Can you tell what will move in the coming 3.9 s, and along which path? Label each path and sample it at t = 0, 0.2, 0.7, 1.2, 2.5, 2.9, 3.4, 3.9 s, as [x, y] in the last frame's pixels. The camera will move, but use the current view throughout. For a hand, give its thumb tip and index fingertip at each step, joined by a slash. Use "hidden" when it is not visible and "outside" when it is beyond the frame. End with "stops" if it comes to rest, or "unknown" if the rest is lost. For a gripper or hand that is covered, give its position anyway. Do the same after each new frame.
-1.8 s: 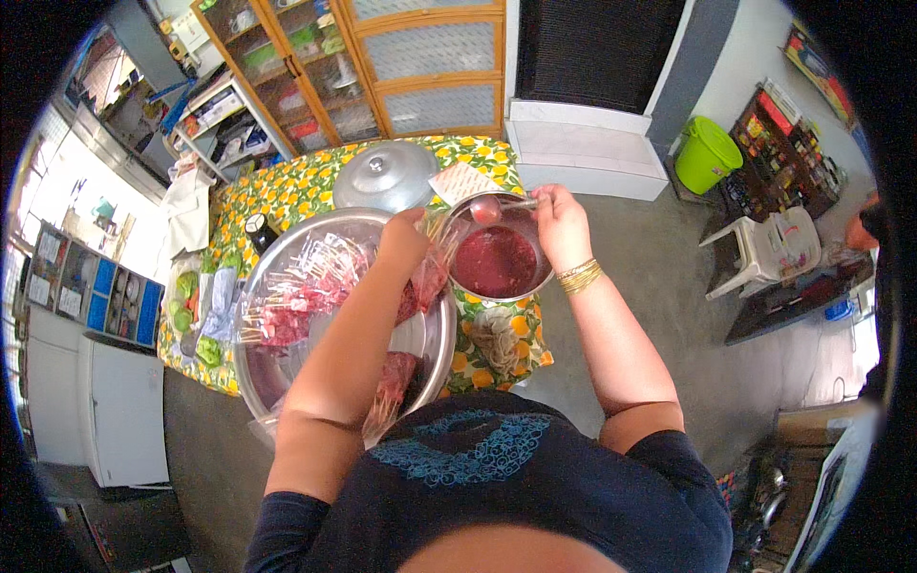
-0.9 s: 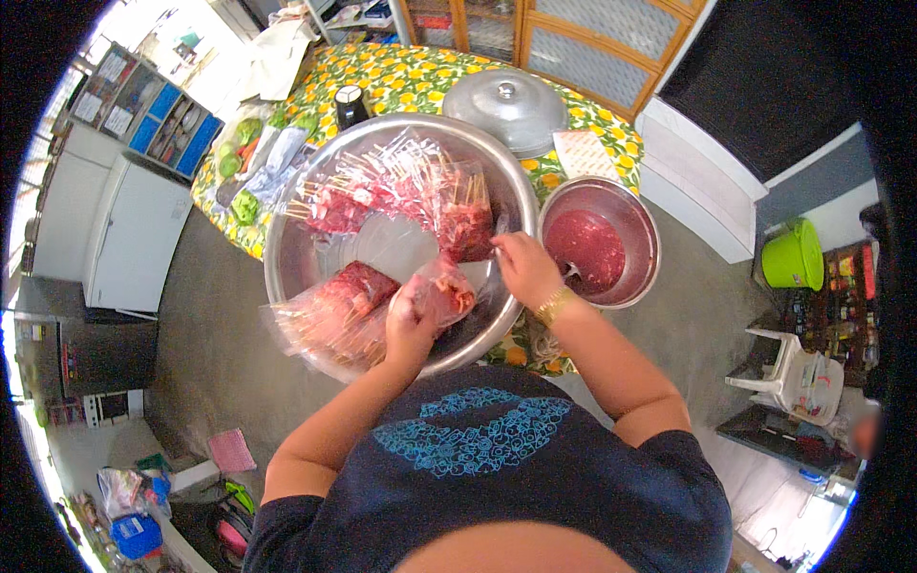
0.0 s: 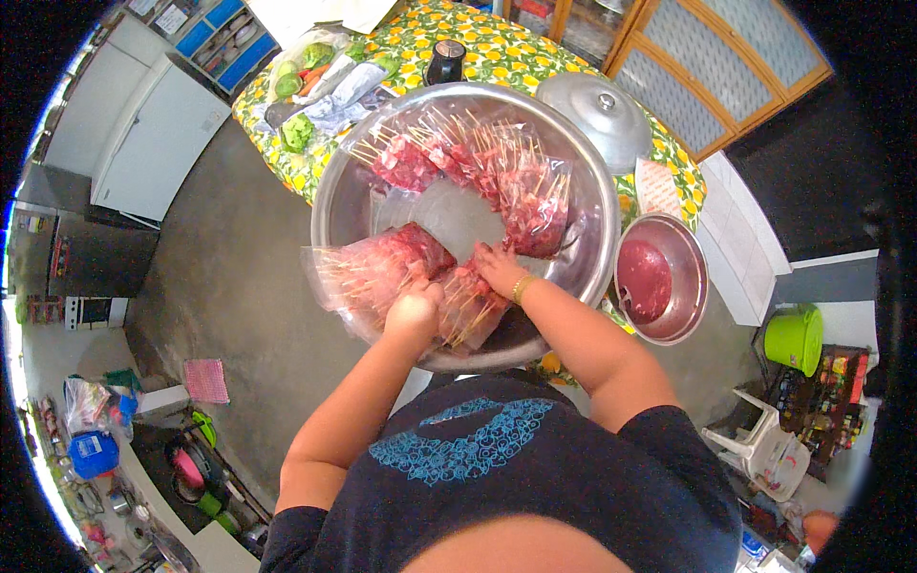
clear plastic bag of meat skewers: [539, 211] [539, 211] [531, 214] [531, 218] [564, 256] [559, 247] [567, 251] [567, 254]
left hand: [435, 311]/[435, 297] [436, 309]/[435, 292] [431, 314]/[430, 296] [485, 240]/[482, 218] [561, 274]/[560, 261] [550, 227]/[557, 222] [565, 221]/[577, 211] [573, 230]/[586, 216]
right hand: [480, 281]/[468, 265] [464, 277]/[465, 266] [555, 173]/[551, 159] [552, 213]/[547, 209] [597, 273]/[593, 269] [622, 305]/[625, 282] [581, 247]/[576, 240] [579, 248]/[580, 241]

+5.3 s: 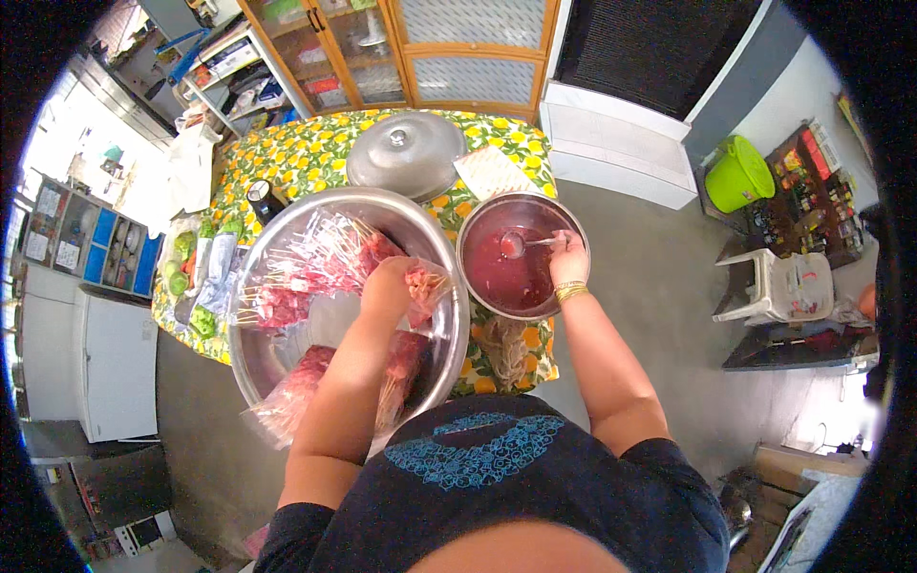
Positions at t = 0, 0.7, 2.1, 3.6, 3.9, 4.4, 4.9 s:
metal ladle: [527, 244] [515, 248] [547, 211] [517, 221] [525, 219] [519, 240] [520, 241]
clear plastic bag of meat skewers: [424, 288] [473, 255] [463, 258] stops
left hand: [415, 276]/[419, 265] [458, 240]/[470, 217] [466, 225]/[478, 203] [477, 227]/[485, 208] [476, 228]/[484, 209] [466, 231]/[472, 205] [466, 234]/[476, 206]
right hand: [557, 235]/[556, 236] [548, 235]/[541, 238] [599, 204]/[592, 204] [541, 209]/[536, 207] [577, 201]/[571, 201] [532, 232]/[529, 233] [563, 231]/[557, 232]

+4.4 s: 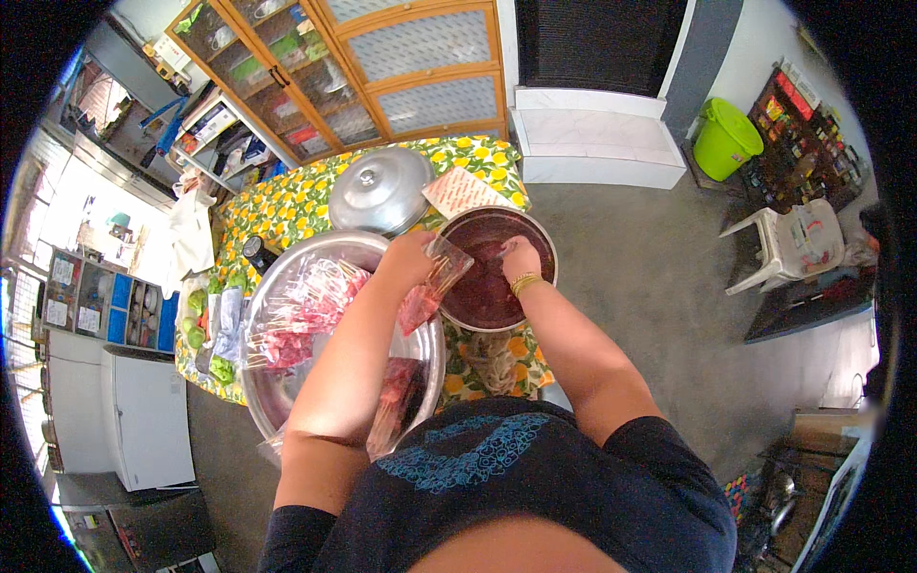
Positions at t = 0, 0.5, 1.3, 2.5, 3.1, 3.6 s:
metal ladle: [499, 258] [496, 259] [462, 244] [469, 322] [479, 307] [479, 307]
clear plastic bag of meat skewers: [433, 286] [434, 285] [432, 289] [383, 393] [388, 399] [392, 400]
left hand: [428, 261]/[433, 235] [430, 264]/[438, 235] [441, 264]/[445, 236] [386, 417]/[366, 400] [382, 414]/[355, 405] [391, 412]/[396, 420]
right hand: [508, 247]/[506, 249] [534, 241]/[529, 243] [474, 231]/[471, 230] [453, 329]/[469, 316] [373, 369]/[371, 354] [389, 367]/[385, 354]

